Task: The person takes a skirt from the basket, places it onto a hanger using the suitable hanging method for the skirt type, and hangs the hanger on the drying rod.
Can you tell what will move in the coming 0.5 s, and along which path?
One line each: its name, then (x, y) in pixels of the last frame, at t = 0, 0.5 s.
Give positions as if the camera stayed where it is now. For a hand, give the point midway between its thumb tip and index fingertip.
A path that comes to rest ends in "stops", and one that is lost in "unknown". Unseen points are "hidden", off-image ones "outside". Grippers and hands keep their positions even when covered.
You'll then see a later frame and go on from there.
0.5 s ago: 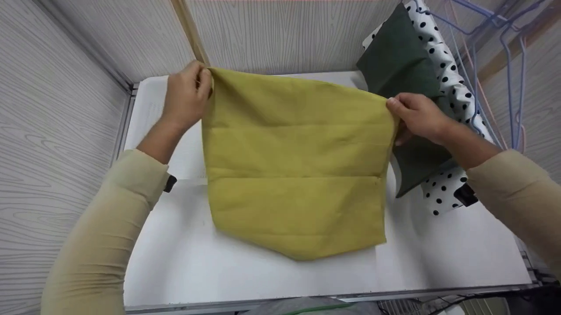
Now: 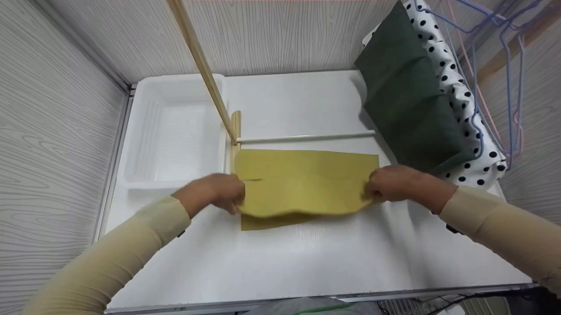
mustard yellow skirt: (307, 186) (307, 155)
right hand: (373, 187) (380, 103)

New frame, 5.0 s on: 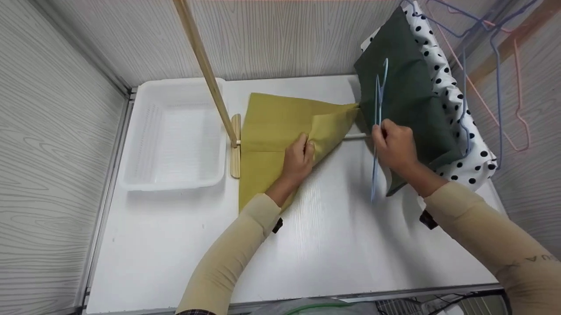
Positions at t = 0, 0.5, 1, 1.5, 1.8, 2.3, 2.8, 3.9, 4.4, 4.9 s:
mustard yellow skirt: (288, 144) (284, 149) (294, 147) (300, 146) (301, 146) (299, 150) (303, 154) (311, 156) (308, 156) (307, 150)
light blue wire hanger: (378, 127) (374, 132) (373, 129) (363, 130) (355, 138) (343, 150) (336, 153) (309, 143) (303, 140) (303, 137)
left hand: (305, 142) (308, 142) (330, 159) (344, 168) (341, 171) (335, 135) (336, 139) (306, 123) (300, 120) (301, 112)
right hand: (373, 128) (371, 129) (371, 126) (359, 124) (352, 136) (336, 159) (352, 154) (351, 159) (346, 160) (317, 153)

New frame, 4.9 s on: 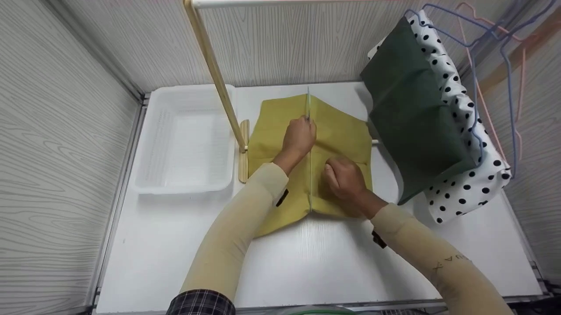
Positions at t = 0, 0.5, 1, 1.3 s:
mustard yellow skirt: (314, 159) (317, 148) (316, 154) (332, 137)
light blue wire hanger: (310, 147) (314, 137) (334, 119) (357, 96)
left hand: (308, 122) (311, 106) (311, 103) (278, 112)
right hand: (324, 163) (309, 163) (331, 144) (357, 133)

